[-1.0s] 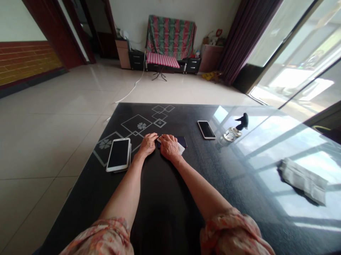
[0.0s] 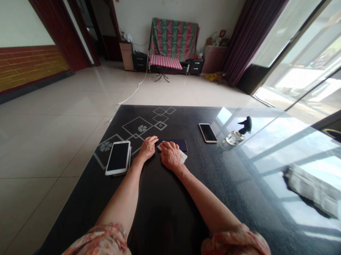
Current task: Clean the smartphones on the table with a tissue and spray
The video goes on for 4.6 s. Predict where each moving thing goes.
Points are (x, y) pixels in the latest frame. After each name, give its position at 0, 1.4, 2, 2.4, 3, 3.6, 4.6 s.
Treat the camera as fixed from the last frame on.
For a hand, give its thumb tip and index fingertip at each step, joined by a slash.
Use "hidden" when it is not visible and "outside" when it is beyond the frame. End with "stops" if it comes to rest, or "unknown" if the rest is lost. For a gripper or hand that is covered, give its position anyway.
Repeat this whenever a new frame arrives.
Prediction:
white tissue: (181, 156) (184, 156) (190, 157) (192, 152) (201, 163) (201, 158) (186, 156)
left hand: (153, 144)/(160, 140) (159, 151)/(160, 140) (161, 151)/(160, 139) (161, 151)/(160, 139) (161, 151)/(160, 139) (161, 151)/(160, 139) (158, 151)/(160, 140)
right hand: (163, 150)/(159, 147) (167, 150)/(164, 146) (172, 151)/(169, 147) (175, 144)/(173, 141) (184, 153)/(180, 148) (184, 148)/(182, 143) (168, 149)/(166, 145)

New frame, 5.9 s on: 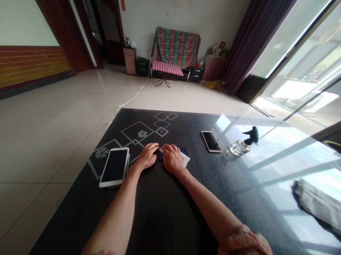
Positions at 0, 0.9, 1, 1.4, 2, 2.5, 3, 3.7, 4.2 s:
white tissue: (183, 158) (181, 158) (183, 162) (195, 165) (203, 164) (205, 160) (194, 159) (198, 157) (186, 156)
left hand: (153, 154)/(161, 148) (152, 152)/(161, 147) (153, 152)/(161, 148) (160, 152)/(161, 148) (163, 160)/(161, 146) (161, 161)/(160, 146) stops
right hand: (164, 153)/(160, 149) (162, 154)/(158, 149) (162, 158)/(158, 152) (175, 160)/(171, 154) (185, 156)/(180, 153) (188, 155)/(184, 154) (175, 159)/(170, 153) (179, 149)/(176, 149) (165, 155)/(161, 150)

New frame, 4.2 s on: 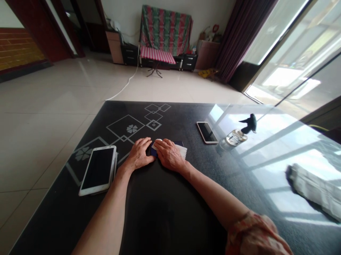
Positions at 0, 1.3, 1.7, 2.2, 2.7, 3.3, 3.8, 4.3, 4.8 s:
left hand: (152, 155)/(154, 142) (154, 156)/(154, 142) (153, 156)/(153, 142) (151, 156)/(154, 141) (150, 156)/(153, 142) (144, 148)/(154, 142) stops
right hand: (158, 152)/(153, 145) (158, 151)/(153, 150) (160, 149)/(153, 145) (157, 153)/(150, 149) (157, 153)/(150, 150) (156, 152)/(149, 148) (158, 150)/(153, 147) (157, 154)/(151, 153) (157, 151)/(150, 148)

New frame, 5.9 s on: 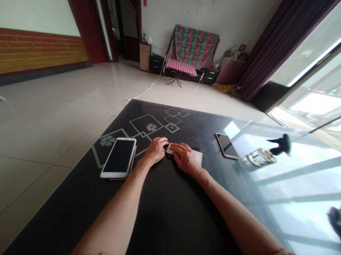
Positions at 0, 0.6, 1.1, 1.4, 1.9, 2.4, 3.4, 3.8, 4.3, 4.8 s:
white tissue: (196, 157) (204, 159) (215, 163) (217, 164) (216, 165) (216, 164) (223, 177) (211, 170) (201, 168) (218, 170)
left hand: (161, 147)/(170, 144) (167, 155)/(170, 144) (168, 157)/(171, 144) (168, 157)/(169, 144) (167, 157)/(171, 144) (167, 156)/(170, 145) (168, 156)/(169, 146) (163, 155)/(169, 146) (163, 155)/(169, 146) (166, 156)/(170, 146)
right hand: (174, 153)/(168, 150) (183, 154)/(178, 150) (196, 155)/(190, 150) (198, 154)/(193, 150) (199, 153)/(195, 150) (200, 154)/(195, 151) (200, 165)/(194, 160) (189, 162)/(183, 157) (178, 161)/(172, 157) (199, 157)/(193, 155)

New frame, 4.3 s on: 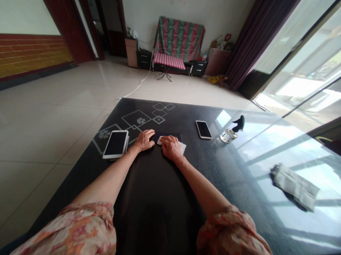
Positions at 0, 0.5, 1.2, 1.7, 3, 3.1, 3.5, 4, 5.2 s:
white tissue: (180, 147) (194, 147) (177, 141) (194, 144) stops
left hand: (152, 141)/(157, 134) (154, 142)/(157, 134) (154, 142)/(157, 134) (154, 142)/(157, 134) (155, 142)/(158, 133) (155, 142)/(159, 133) (155, 142)/(160, 133) (155, 141)/(162, 133) (164, 140)/(159, 122)
right hand: (163, 143)/(159, 141) (180, 139)/(175, 138) (161, 137)/(157, 135) (179, 137)/(176, 135) (182, 137)/(178, 135) stops

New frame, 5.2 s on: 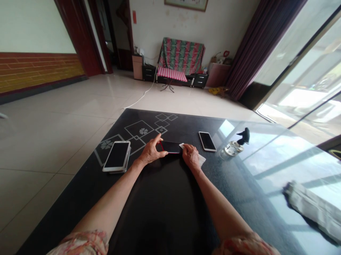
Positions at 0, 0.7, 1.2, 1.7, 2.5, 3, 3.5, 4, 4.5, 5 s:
dark blue smartphone with red edge: (170, 147) (170, 151) (165, 147) (166, 146) (168, 151) (169, 154) (167, 154) (166, 152) (164, 145) (162, 142)
white tissue: (199, 158) (199, 158) (197, 158) (190, 156) (190, 153) (191, 153) (189, 153) (190, 152) (175, 143) (178, 141)
left hand: (166, 153)/(162, 134) (162, 159)/(161, 142) (159, 155)/(155, 141) (164, 155)/(156, 141) (158, 153)/(172, 144) (162, 157)/(172, 150) (163, 159)/(169, 150) (162, 156)/(169, 144) (162, 150)/(167, 138) (161, 148)/(164, 136)
right hand: (186, 148)/(182, 145) (185, 148)/(181, 146) (182, 149)/(179, 148) (176, 146)/(172, 145) (181, 141)/(177, 139) (181, 141)/(178, 139) (177, 148)/(172, 145) (177, 146)/(173, 144) (176, 144)/(172, 141) (180, 142)/(177, 141)

